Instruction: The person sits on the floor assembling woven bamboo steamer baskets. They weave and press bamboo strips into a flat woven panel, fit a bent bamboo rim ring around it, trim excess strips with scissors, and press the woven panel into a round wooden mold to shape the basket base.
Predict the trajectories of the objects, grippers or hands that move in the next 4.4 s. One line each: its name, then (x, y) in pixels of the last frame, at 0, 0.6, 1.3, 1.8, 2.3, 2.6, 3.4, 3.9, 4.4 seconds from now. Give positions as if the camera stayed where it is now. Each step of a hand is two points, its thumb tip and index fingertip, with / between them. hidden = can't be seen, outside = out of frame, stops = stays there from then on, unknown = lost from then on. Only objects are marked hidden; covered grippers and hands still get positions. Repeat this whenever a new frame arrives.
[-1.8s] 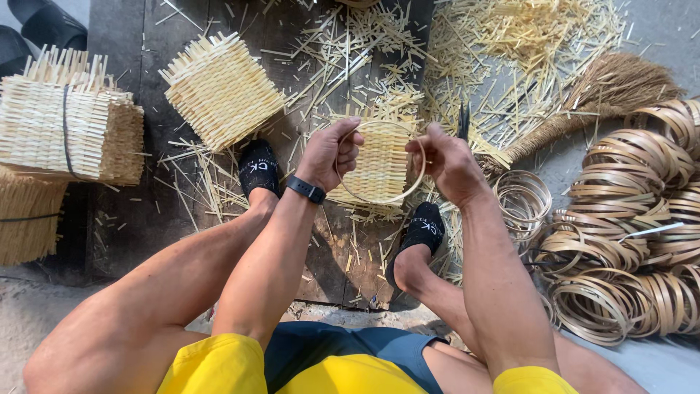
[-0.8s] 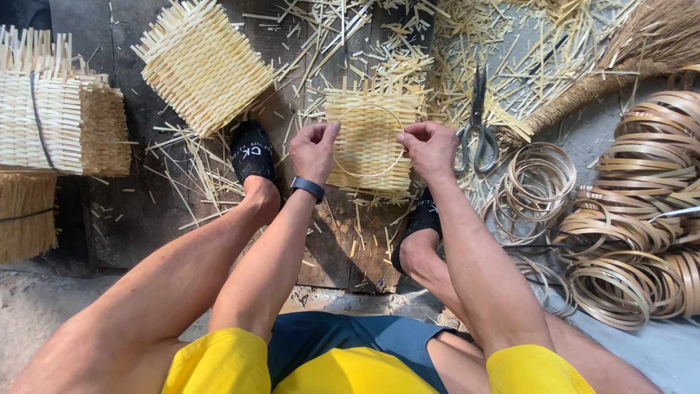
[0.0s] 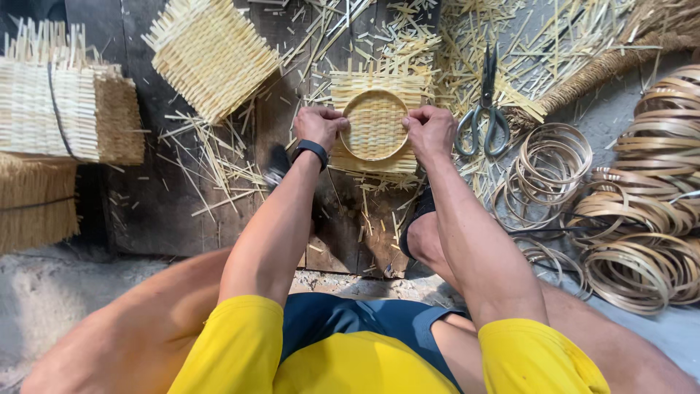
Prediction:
woven bamboo panel: (375, 124) (375, 124) (381, 120) (384, 125) (386, 128) (386, 125) (380, 123) (373, 131) (399, 92)
left hand: (346, 118)/(340, 111) (347, 120)/(341, 111) (387, 94)/(392, 86) (389, 99)/(392, 91) (386, 101)/(389, 92) (387, 94)/(388, 91) (380, 83)/(363, 71) (353, 103)/(349, 112) (389, 116)/(393, 115)
right hand: (407, 118)/(408, 113) (405, 122)/(410, 114) (371, 156)/(371, 174) (372, 160)/(367, 172) (371, 159)/(368, 170) (370, 159)/(372, 166) (381, 77)/(386, 82) (361, 90)/(368, 98) (553, 114)/(554, 116)

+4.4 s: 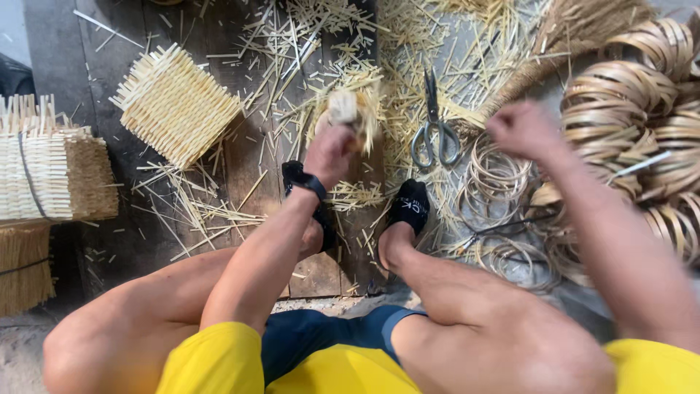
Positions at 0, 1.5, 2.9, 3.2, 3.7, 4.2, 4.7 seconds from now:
large metal scissors: (433, 123) (420, 153) (409, 141) (404, 141) (402, 142) stops
pale speckled stone block: (343, 107) (352, 109) (359, 117) (359, 118) (359, 107) (359, 116) (354, 117)
round wooden mold: hidden (347, 117) (357, 124) (355, 129) (352, 119) stops
left hand: (347, 142)/(350, 141) (351, 159)/(359, 124) (363, 169)/(361, 133) (355, 159)/(368, 145) (354, 160)/(352, 127) (337, 158)/(352, 134) (358, 165)/(356, 137)
right hand: (488, 124)/(491, 125) (410, 174)/(428, 178) (425, 147)/(437, 143) (424, 148)/(430, 145) (422, 147)/(433, 146) (418, 153)/(430, 146) (410, 150)/(427, 142)

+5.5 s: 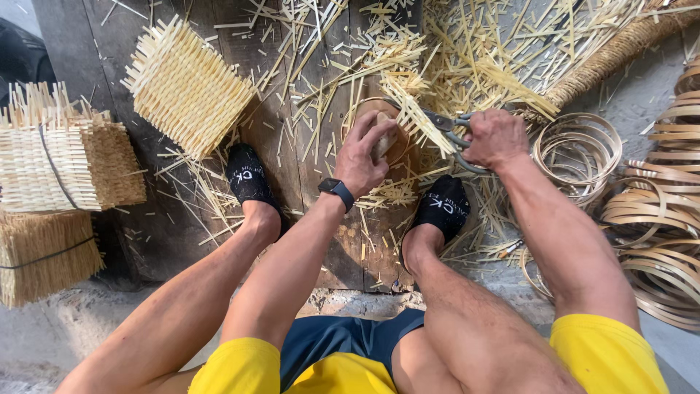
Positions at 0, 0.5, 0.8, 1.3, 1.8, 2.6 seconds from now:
thin bamboo rim ring: (377, 131) (377, 133) (377, 133) (377, 133) (385, 147) (384, 141)
large metal scissors: (446, 125) (499, 95) stops
left hand: (379, 162)/(392, 124) (362, 109)/(336, 87) (364, 113)/(352, 95) (355, 71)/(352, 76) (391, 114)/(393, 109) (367, 152)/(373, 156)
right hand: (469, 132)/(478, 130) (467, 122)/(518, 116) (432, 136)/(442, 122) (415, 136)/(417, 132) (409, 142)/(412, 136) (409, 150)/(414, 152)

